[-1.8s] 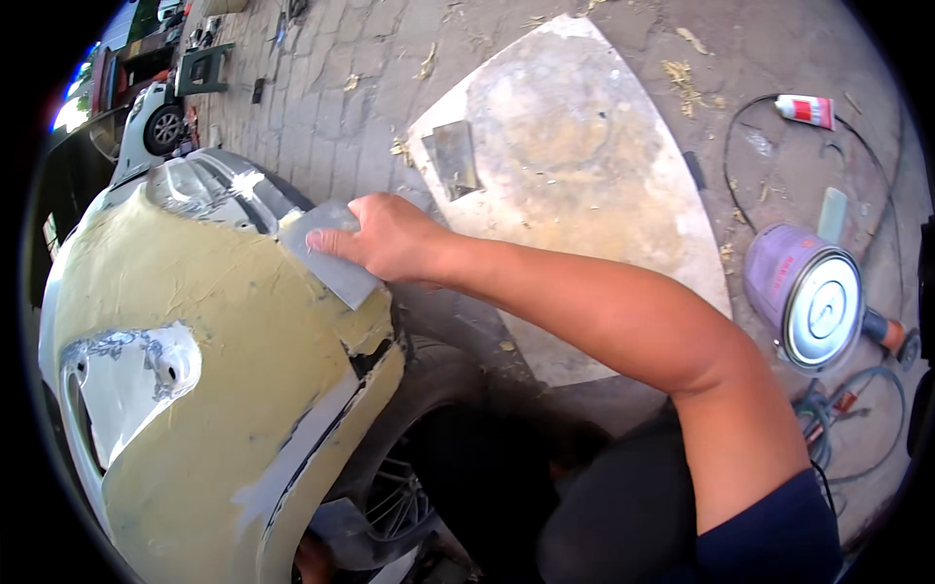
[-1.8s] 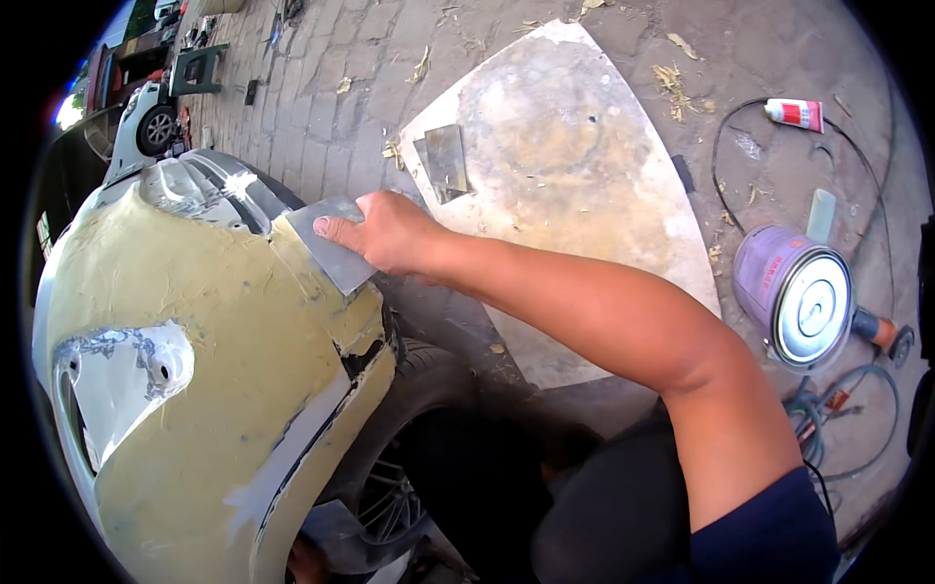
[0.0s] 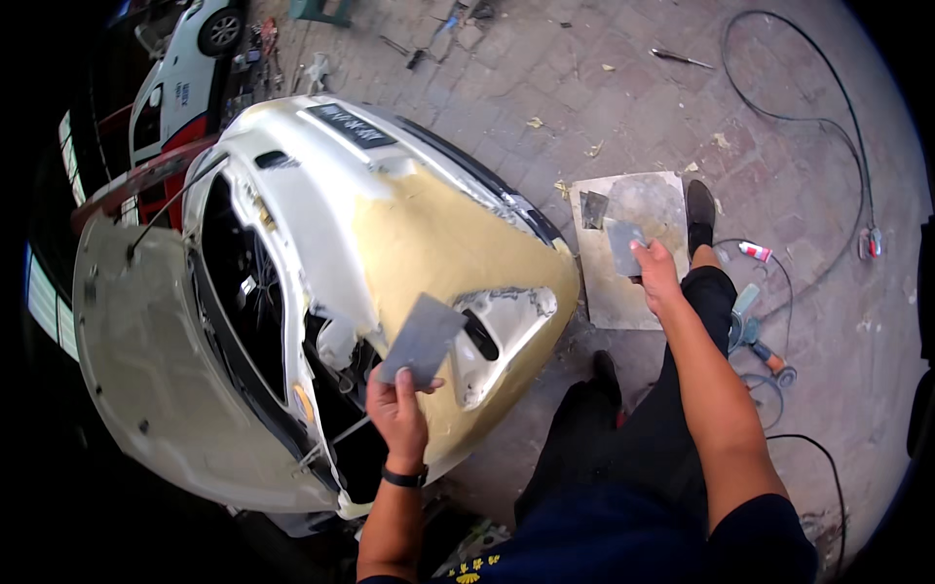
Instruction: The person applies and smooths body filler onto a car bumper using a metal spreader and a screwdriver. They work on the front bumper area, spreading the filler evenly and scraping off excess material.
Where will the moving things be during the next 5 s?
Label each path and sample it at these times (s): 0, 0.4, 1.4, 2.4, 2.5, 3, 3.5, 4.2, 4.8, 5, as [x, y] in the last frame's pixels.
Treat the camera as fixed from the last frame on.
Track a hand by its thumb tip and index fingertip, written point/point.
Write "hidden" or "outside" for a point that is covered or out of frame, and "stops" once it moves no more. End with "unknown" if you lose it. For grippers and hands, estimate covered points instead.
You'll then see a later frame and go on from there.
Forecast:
light grey metal spreader: [627, 248] [609, 256] [581, 252] [546, 228] [556, 208] [588, 262] [584, 248] [600, 216] [719, 182] [777, 163]
dark metal spreader: [422, 342] [392, 298] [409, 278] [411, 280] [411, 279] [413, 275] [411, 274] [417, 265] [436, 255] [438, 252]
left hand: [404, 372]/[410, 363] [359, 294]/[371, 279] [386, 264]/[382, 257] [388, 263]/[381, 256] [389, 264]/[382, 256] [391, 262]/[386, 253] [389, 261]/[384, 251] [394, 256]/[392, 246] [413, 254]/[412, 240] [416, 252]/[416, 238]
right hand: [638, 242]/[633, 246] [610, 252]/[607, 249] [575, 248]/[577, 257] [545, 227]/[557, 245] [556, 209]/[568, 230] [580, 260]/[583, 269] [572, 253]/[574, 257] [590, 224]/[589, 227] [718, 188]/[723, 192] [775, 169]/[780, 172]

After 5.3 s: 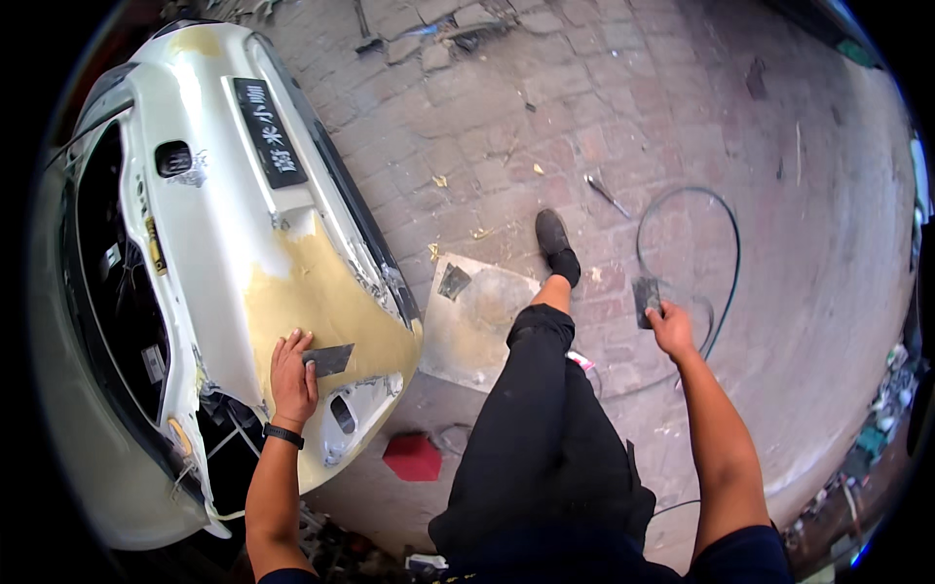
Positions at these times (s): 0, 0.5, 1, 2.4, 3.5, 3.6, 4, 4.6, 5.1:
light grey metal spreader: [647, 301] [543, 237] [468, 103] [595, 472] [542, 395] [528, 399] [625, 372] [720, 376] [703, 240]
dark metal spreader: [327, 361] [474, 280] hidden hidden hidden hidden hidden hidden hidden
left hand: [308, 364]/[309, 341] [458, 311]/[471, 340] [528, 162]/[516, 159] [508, 530]/[522, 411] [522, 422]/[544, 391] [514, 417]/[540, 398] [579, 404]/[647, 354] [720, 436]/[746, 377] [831, 399]/[862, 333]
right hand: [646, 312]/[653, 313] [560, 246]/[562, 248] [498, 99]/[501, 115] [637, 485]/[660, 454] [718, 304]/[693, 322] [692, 310]/[685, 324] [676, 279]/[695, 330] [710, 230]/[729, 320] [597, 118]/[631, 214]

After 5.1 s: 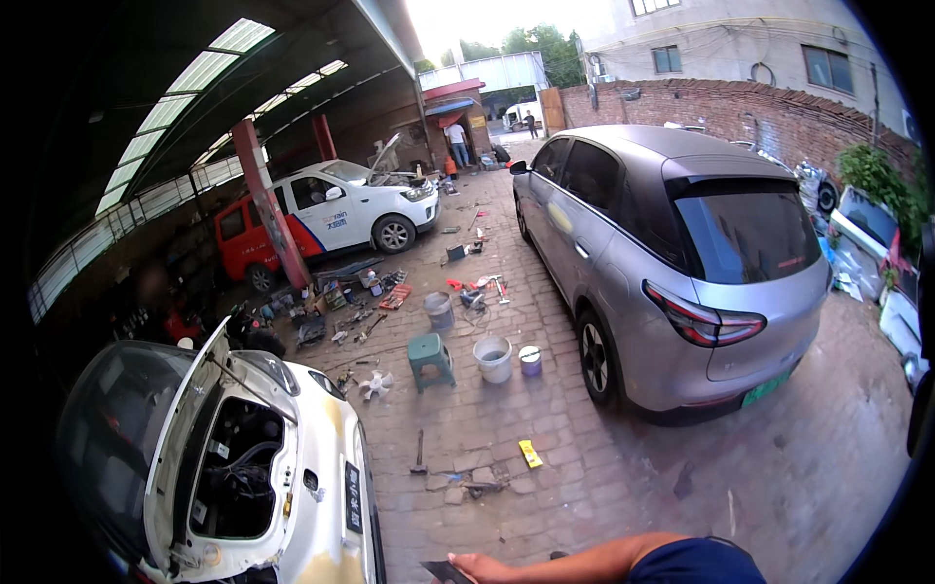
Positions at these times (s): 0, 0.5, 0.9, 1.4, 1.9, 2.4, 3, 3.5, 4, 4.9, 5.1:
light grey metal spreader: [447, 572] [451, 573] outside outside outside outside outside outside outside outside outside
left hand: [445, 581]/[453, 577] [444, 581]/[454, 576] outside outside outside outside outside outside outside outside outside
right hand: [448, 556]/[454, 574] [450, 561]/[457, 578] [455, 558]/[460, 571] [441, 567]/outside [439, 568]/outside outside outside outside outside outside outside

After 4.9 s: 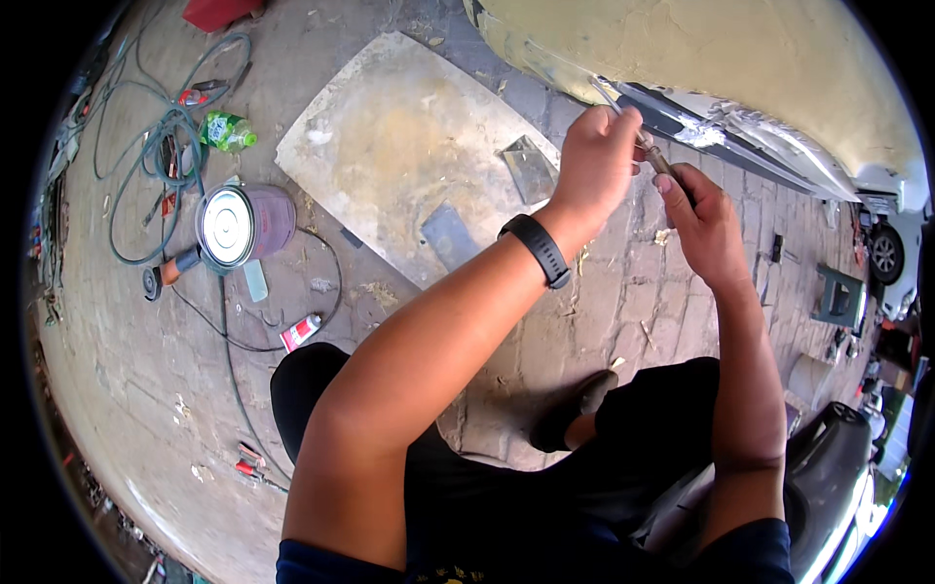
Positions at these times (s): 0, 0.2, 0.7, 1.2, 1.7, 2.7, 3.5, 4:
black-handled flat screwdriver: [647, 146] [652, 143] [655, 131] [652, 127] [654, 134] [624, 152] [648, 133] [661, 126]
left hand: [616, 107]/[636, 131] [637, 110]/[645, 131] [632, 93]/[647, 121] [633, 93]/[645, 124] [639, 101]/[637, 130] [595, 91]/[557, 84] [493, 77]/[507, 79] [639, 97]/[634, 125]
right hand: [662, 182]/[665, 194] [673, 175]/[678, 172] [674, 165]/[680, 152] [670, 159]/[678, 151] [663, 160]/[670, 162] [650, 179]/[663, 197] [663, 174]/[662, 171] [668, 159]/[673, 152]

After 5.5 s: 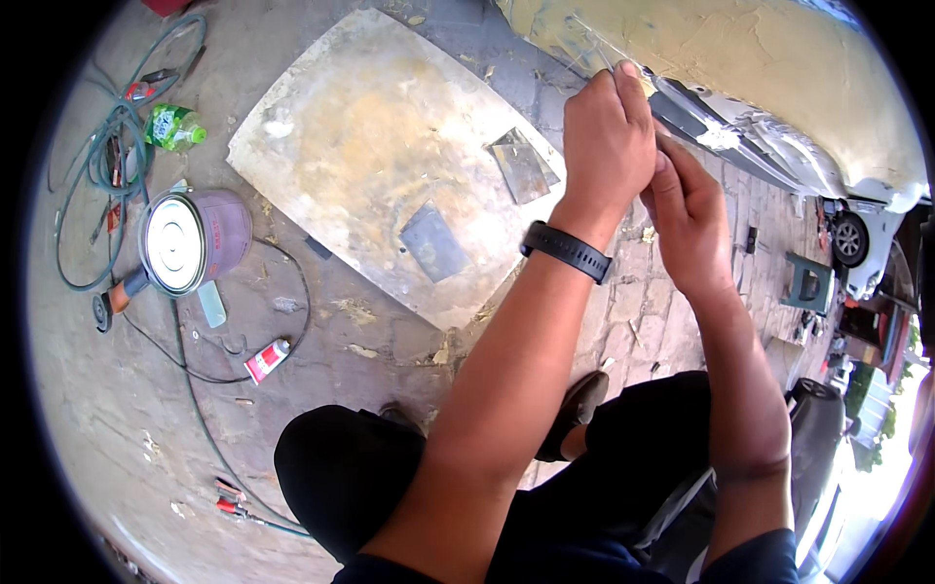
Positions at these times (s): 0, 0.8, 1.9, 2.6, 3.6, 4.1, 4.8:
black-handled flat screwdriver: [650, 117] [648, 108] [634, 99] [626, 92] [620, 104] [646, 118] [677, 137]
left hand: [634, 67]/[638, 111] [630, 79]/[625, 112] [629, 66]/[618, 98] [619, 75]/[601, 76] [596, 79]/[584, 71] [596, 75]/[586, 61] [658, 97]/[646, 114]
right hand: [658, 158]/[644, 134] [650, 167]/[636, 143] [645, 152]/[623, 162] [636, 144]/[618, 162] [618, 124]/[605, 152] [616, 112]/[602, 137] [685, 166]/[677, 193]

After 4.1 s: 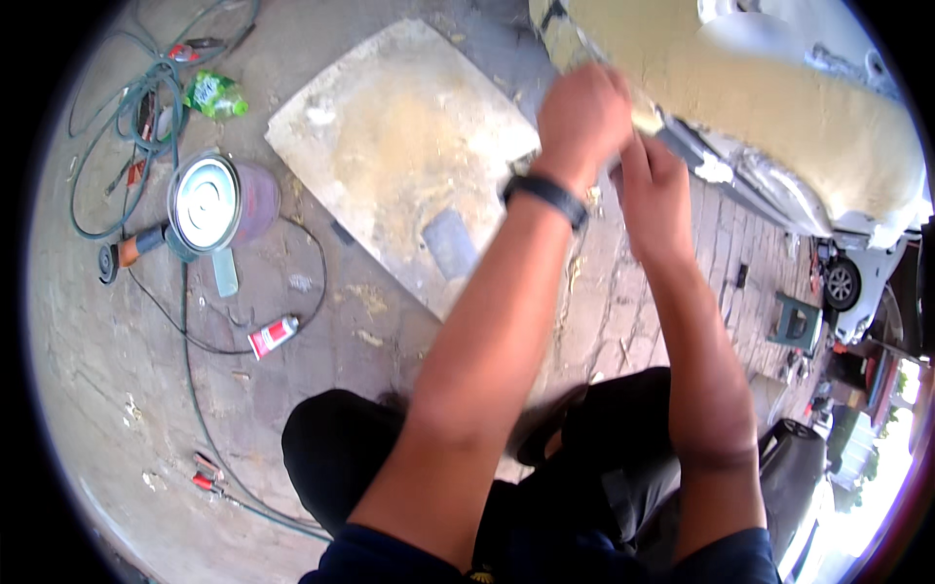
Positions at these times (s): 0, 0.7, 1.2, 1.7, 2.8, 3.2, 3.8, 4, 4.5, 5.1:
black-handled flat screwdriver: [650, 148] [676, 167] [675, 164] [682, 165] [688, 170] [686, 167] [684, 170] [687, 166] [659, 160] [678, 203]
left hand: [612, 108]/[605, 96] [663, 131]/[650, 145] [668, 127]/[658, 153] [676, 132]/[665, 156] [688, 148]/[671, 172] [679, 134]/[663, 160] [676, 139]/[657, 166] [688, 152]/[669, 175] [661, 134]/[664, 160] [572, 96]/[562, 104]
right hand: [627, 141]/[612, 161] [680, 191]/[672, 215] [687, 188]/[675, 206] [690, 195]/[680, 207] [696, 204]/[703, 188] [688, 195]/[695, 178] [685, 193]/[690, 175] [694, 200]/[699, 182] [681, 194]/[683, 168] [695, 234]/[691, 221]

